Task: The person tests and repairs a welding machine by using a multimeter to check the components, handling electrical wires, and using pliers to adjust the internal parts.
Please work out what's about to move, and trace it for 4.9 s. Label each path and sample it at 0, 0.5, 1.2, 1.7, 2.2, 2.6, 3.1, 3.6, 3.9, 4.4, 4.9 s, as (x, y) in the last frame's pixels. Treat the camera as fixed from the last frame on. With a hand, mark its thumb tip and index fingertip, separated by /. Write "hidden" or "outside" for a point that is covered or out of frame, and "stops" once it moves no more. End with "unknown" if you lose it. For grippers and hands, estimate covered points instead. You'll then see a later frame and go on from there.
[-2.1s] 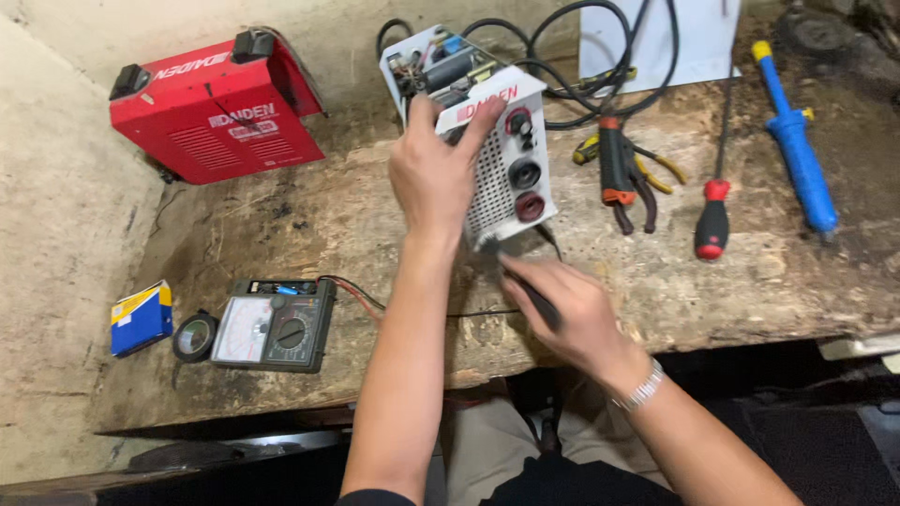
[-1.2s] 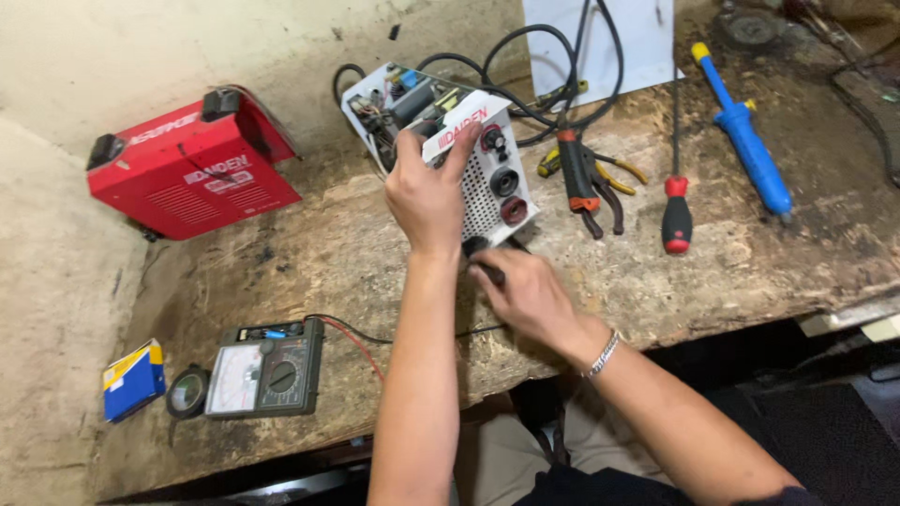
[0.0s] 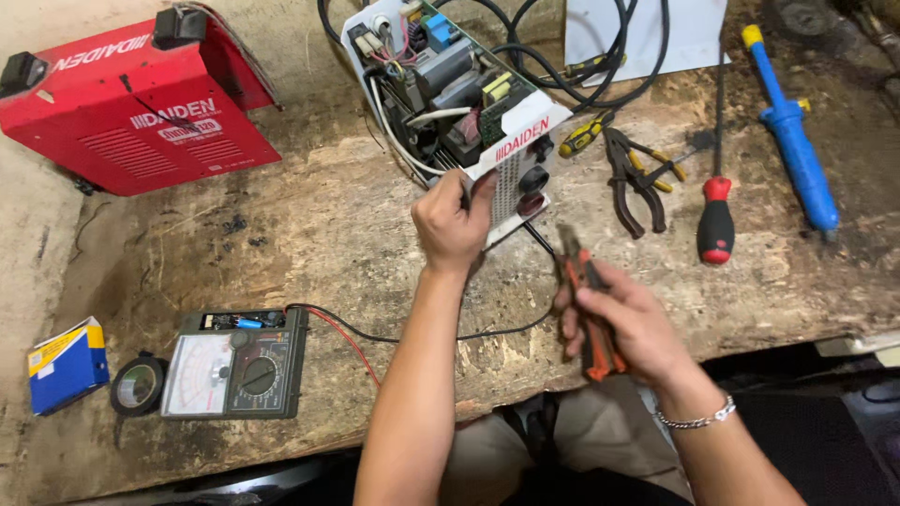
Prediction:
open white Daiden welding machine: (464, 115) (451, 130) (445, 138) (450, 132) (450, 133) (446, 133) (444, 135) (440, 137) (441, 136) stops
orange and black utility knife: (591, 306) (550, 322) (521, 330) (519, 338) (517, 329) (536, 317) (527, 337) (514, 340) (522, 328) (506, 344) (553, 308)
left hand: (499, 178)/(474, 204) (468, 173)/(461, 214) stops
right hand: (583, 289)/(568, 268) (537, 290)/(538, 247) (517, 303)/(523, 258) (504, 305)/(509, 258) (498, 319)/(494, 265) (512, 313)/(508, 260) (509, 312)/(504, 263) (516, 305)/(512, 261) (524, 302)/(521, 259) (507, 315)/(501, 271) (558, 275)/(560, 236)

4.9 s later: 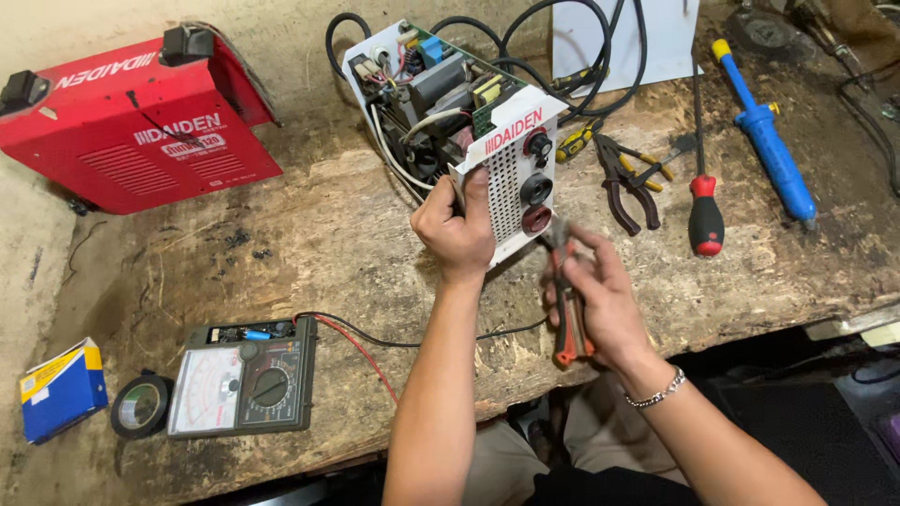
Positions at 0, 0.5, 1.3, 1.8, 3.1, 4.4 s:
open white Daiden welding machine: (458, 131) (455, 128) (458, 131) (455, 138) (474, 143) (455, 136)
small black-handled brush: (665, 157) (665, 157) (665, 157) (665, 157) (587, 256) (572, 255)
orange and black utility knife: (565, 295) (578, 294) (589, 291) (635, 250) (723, 208) (723, 208)
left hand: (481, 168)/(471, 210) (475, 162)/(470, 207) (452, 157)/(460, 191) (459, 162)/(460, 199) (458, 172)/(463, 202) (467, 172)/(463, 212)
right hand: (567, 265)/(564, 229) (575, 262)/(570, 224) (583, 258)/(576, 219) (620, 224)/(620, 187) (574, 251)/(563, 250) (555, 256)/(547, 246)

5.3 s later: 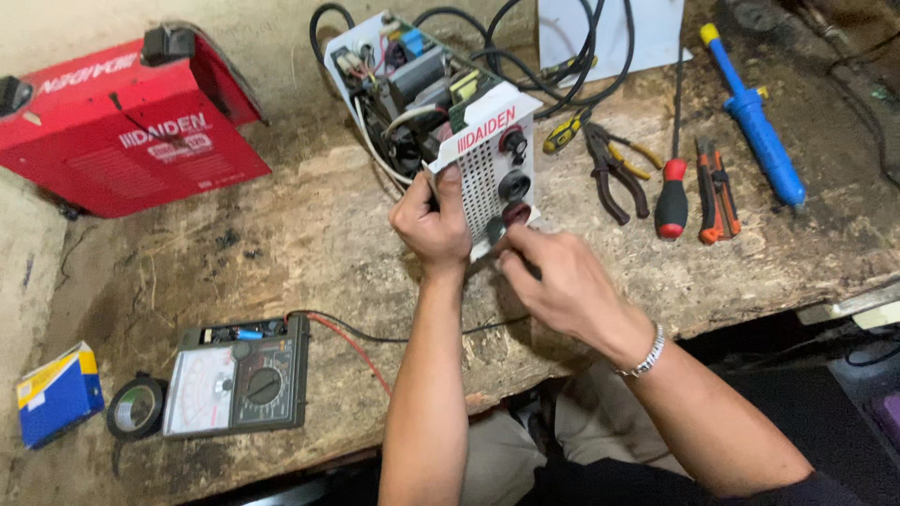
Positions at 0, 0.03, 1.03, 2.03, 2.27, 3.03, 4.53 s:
small black-handled brush: (517, 250) (520, 247) (553, 187) (558, 198) (564, 208) (559, 211) (576, 200)
right hand: (503, 255)/(508, 260) (511, 245)/(509, 247) (545, 185)/(531, 184) (542, 201)/(526, 196) (548, 204)/(534, 205) (522, 211)/(520, 206) (531, 193)/(530, 188)

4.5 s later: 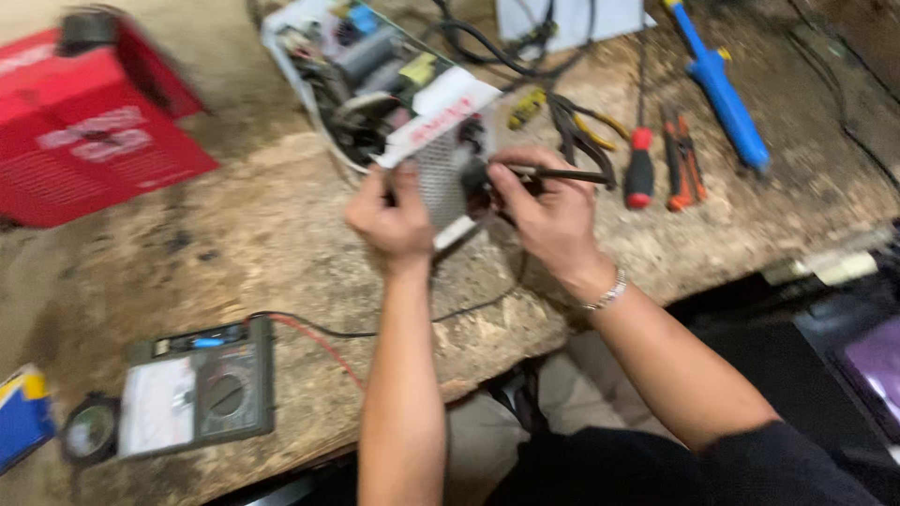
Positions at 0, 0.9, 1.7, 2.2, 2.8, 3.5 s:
open white Daiden welding machine: (394, 105) (415, 132) (403, 129) (395, 127) (385, 112) (376, 118)
small black-handled brush: (534, 173) (530, 183) (528, 163) (518, 179) (525, 172) (455, 244)
left hand: (402, 153)/(405, 187) (398, 163)/(396, 199) (397, 157)/(400, 197) (396, 157)/(396, 197) (432, 168)/(403, 199) (372, 341)/(342, 325)
right hand: (489, 168)/(488, 162) (484, 180)/(487, 178) (494, 157)/(492, 156) (484, 178)/(483, 178) (503, 173)/(499, 166) (446, 249)/(442, 240)

